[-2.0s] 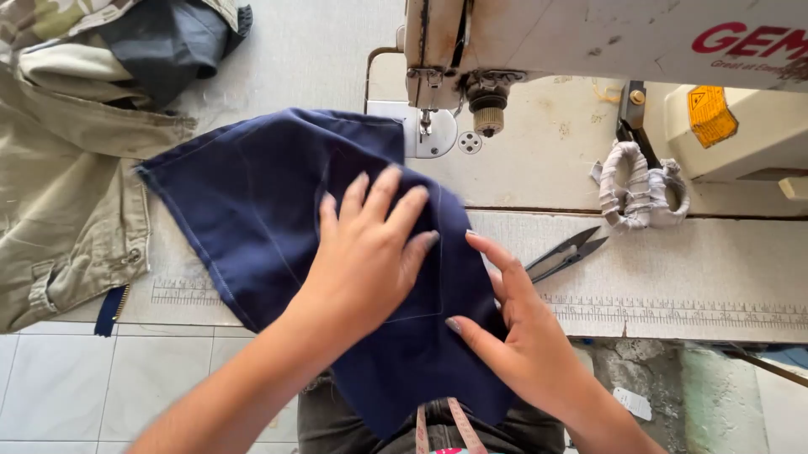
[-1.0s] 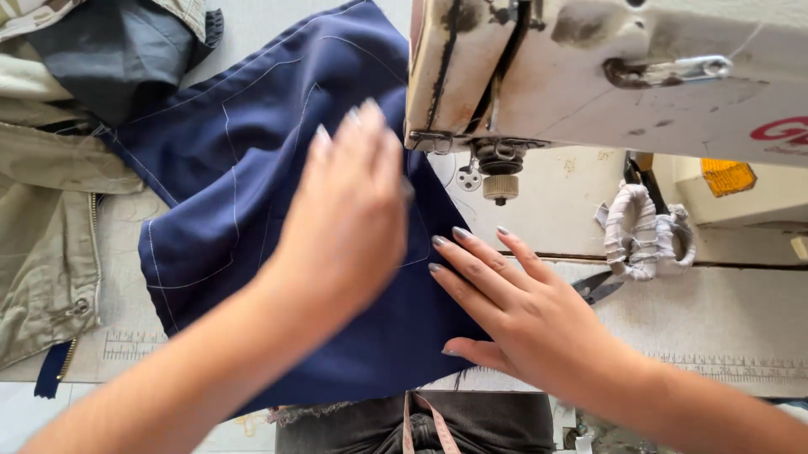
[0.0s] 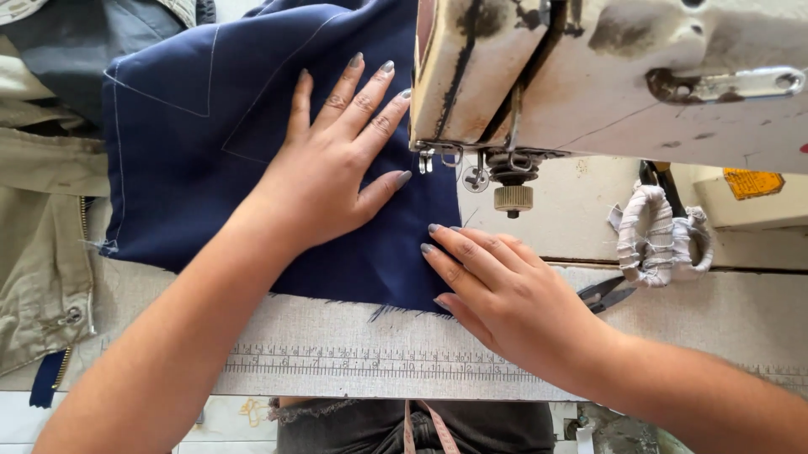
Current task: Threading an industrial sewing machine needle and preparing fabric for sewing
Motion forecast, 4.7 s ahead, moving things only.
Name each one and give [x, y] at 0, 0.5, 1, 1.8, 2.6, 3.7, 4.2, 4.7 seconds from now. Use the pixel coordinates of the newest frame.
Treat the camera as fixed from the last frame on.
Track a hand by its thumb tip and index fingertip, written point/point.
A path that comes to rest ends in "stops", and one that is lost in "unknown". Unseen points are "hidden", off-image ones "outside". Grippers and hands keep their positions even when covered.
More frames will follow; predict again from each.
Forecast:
navy blue fabric piece: [278, 151] [271, 151] [271, 133] [250, 157] [224, 171] [266, 112] [258, 121] [265, 120]
left hand: [405, 176]/[407, 98] [416, 220]/[407, 127] [418, 215]/[408, 105] [411, 223]/[412, 155] [388, 219]/[375, 161] [417, 203]/[390, 99] stops
right hand: [437, 298]/[428, 252] [433, 295]/[424, 251] [433, 279]/[425, 238] [453, 273]/[443, 234] [436, 295]/[448, 232] [433, 280]/[437, 222] stops

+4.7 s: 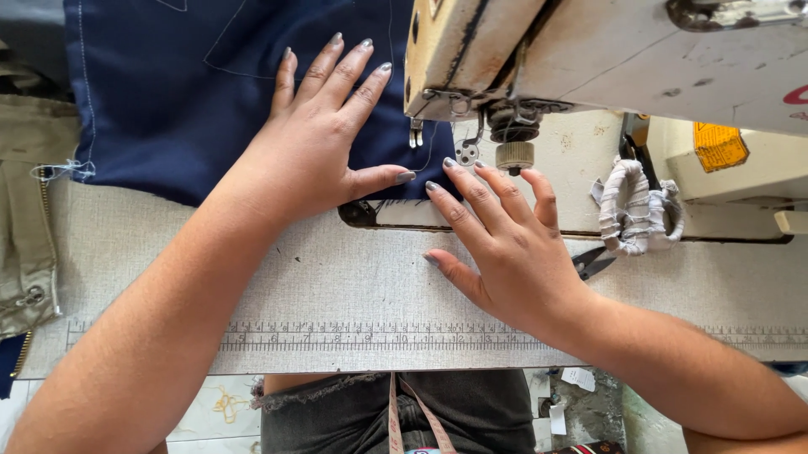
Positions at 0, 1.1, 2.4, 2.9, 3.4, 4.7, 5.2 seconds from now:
black thread snips: [591, 262] [591, 262] [591, 262] [591, 262] [591, 262] [588, 260] [481, 442]
white sewing thread: [429, 149] [429, 149] [484, 131] [463, 148] [446, 137] [470, 206] [432, 246]
left hand: [406, 174]/[385, 69] [405, 174]/[385, 71] [437, 129]/[395, 99] [438, 111]/[417, 136] [398, 131]/[401, 163] [543, 263]/[553, 264] outside
right hand: [428, 251]/[433, 192] [428, 251]/[435, 193] [568, 163]/[563, 160] [506, 177]/[537, 217] [479, 203]/[469, 165] [636, 411]/[626, 398] [543, 417]/[535, 415]

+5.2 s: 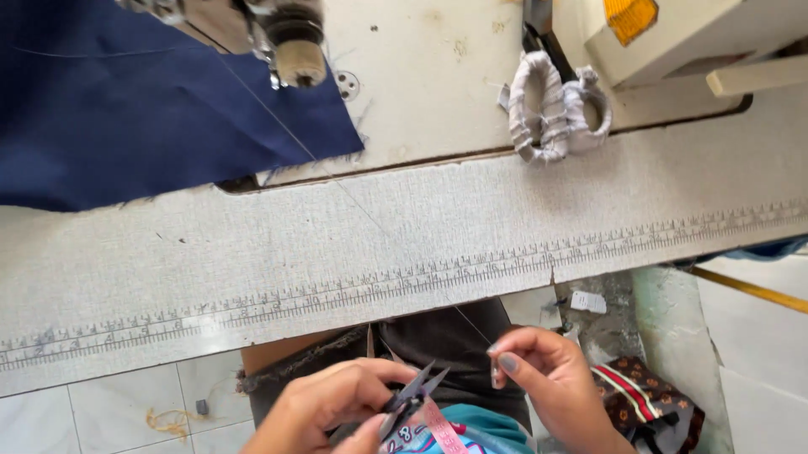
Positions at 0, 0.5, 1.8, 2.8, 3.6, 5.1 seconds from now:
black thread snips: [409, 397] [442, 354] [439, 349] [470, 197] stops
white sewing thread: [360, 206] [371, 233] [364, 247] [298, 155] [304, 139] [262, 67]
left hand: [392, 414]/[390, 424] [433, 373]/[454, 315] [460, 333]/[454, 336] [444, 299]/[480, 257] [241, 109]/[244, 130] [187, 84]/[177, 107]
right hand: [500, 358]/[494, 358] [493, 341]/[487, 335] [477, 352]/[473, 346] [450, 327]/[456, 324] [353, 166]/[358, 147] [336, 46]/[384, 29]

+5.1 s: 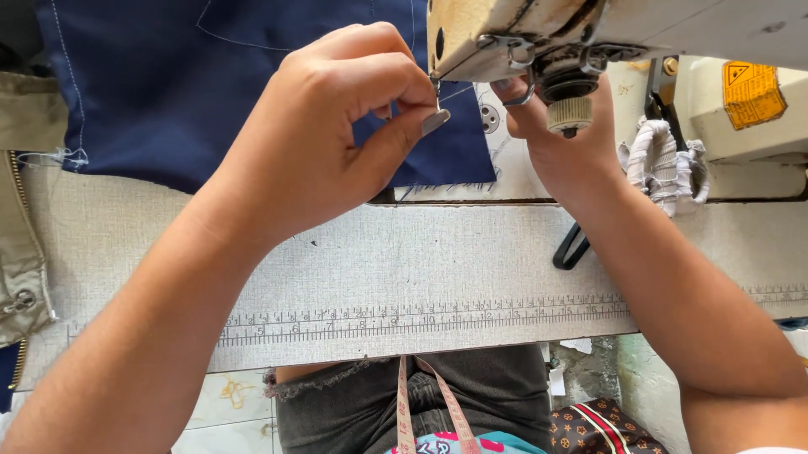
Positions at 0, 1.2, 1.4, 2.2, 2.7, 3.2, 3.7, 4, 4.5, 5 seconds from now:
white sewing thread: [454, 93] [502, 197] [498, 196] [479, 163] [439, 88] [435, 105] [443, 103] [444, 98] stops
left hand: [438, 106]/[419, 124] [469, 193]/[448, 205] [444, 189]/[422, 204] [437, 139]/[444, 151] [417, 83]/[419, 84] [421, 95]/[415, 107] [423, 106]/[422, 117] [419, 99]/[421, 104] stops
right hand: [504, 83]/[536, 74] [540, 205]/[552, 193] [537, 203]/[548, 191] [506, 177]/[509, 171] [453, 90]/[445, 89] [445, 115]/[441, 108] [455, 113]/[455, 107] [458, 104]/[458, 99] stops

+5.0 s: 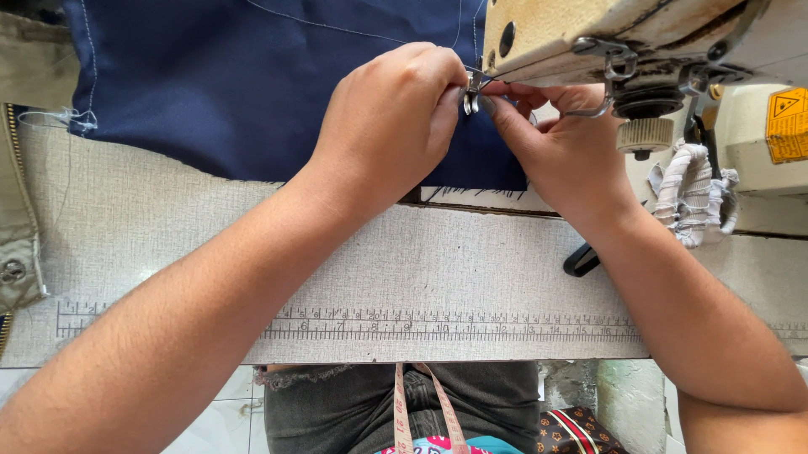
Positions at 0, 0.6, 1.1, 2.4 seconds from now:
white sewing thread: [476, 90] [475, 89] [479, 88] [455, 97]
left hand: [450, 90]/[452, 94] [448, 93]/[451, 95] [457, 92]/[460, 98] [452, 105]/[423, 121]
right hand: [490, 100]/[485, 93] [487, 100]/[483, 91] [489, 101]/[481, 90] [444, 274]/[455, 221]

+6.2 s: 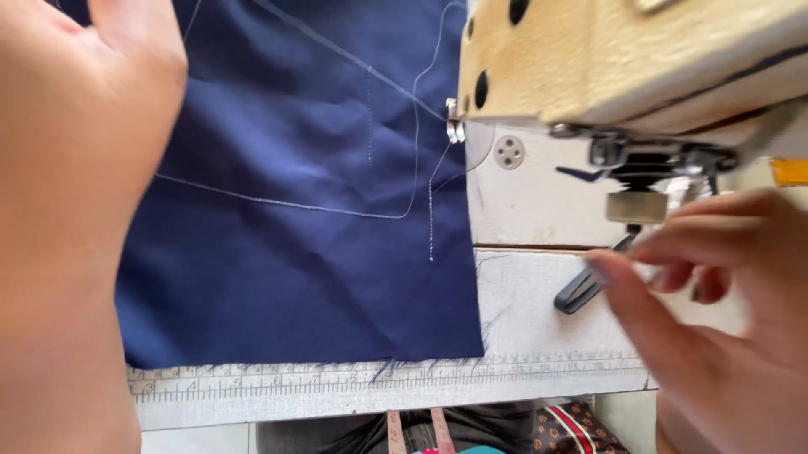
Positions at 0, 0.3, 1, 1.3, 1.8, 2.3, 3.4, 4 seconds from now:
white sewing thread: hidden [329, 55] [280, 42] stops
ribbed beige tension knob: [636, 207] [636, 207] [636, 207] [636, 207] [636, 207] [636, 207] [637, 240] [630, 239]
right hand: [592, 266]/[630, 260] [625, 225]/[701, 196] [605, 250]/[658, 197] [597, 256]/[636, 211] [585, 260]/[635, 219] [597, 264]/[643, 220] [589, 234]/[649, 255] [540, 253]/[661, 249]

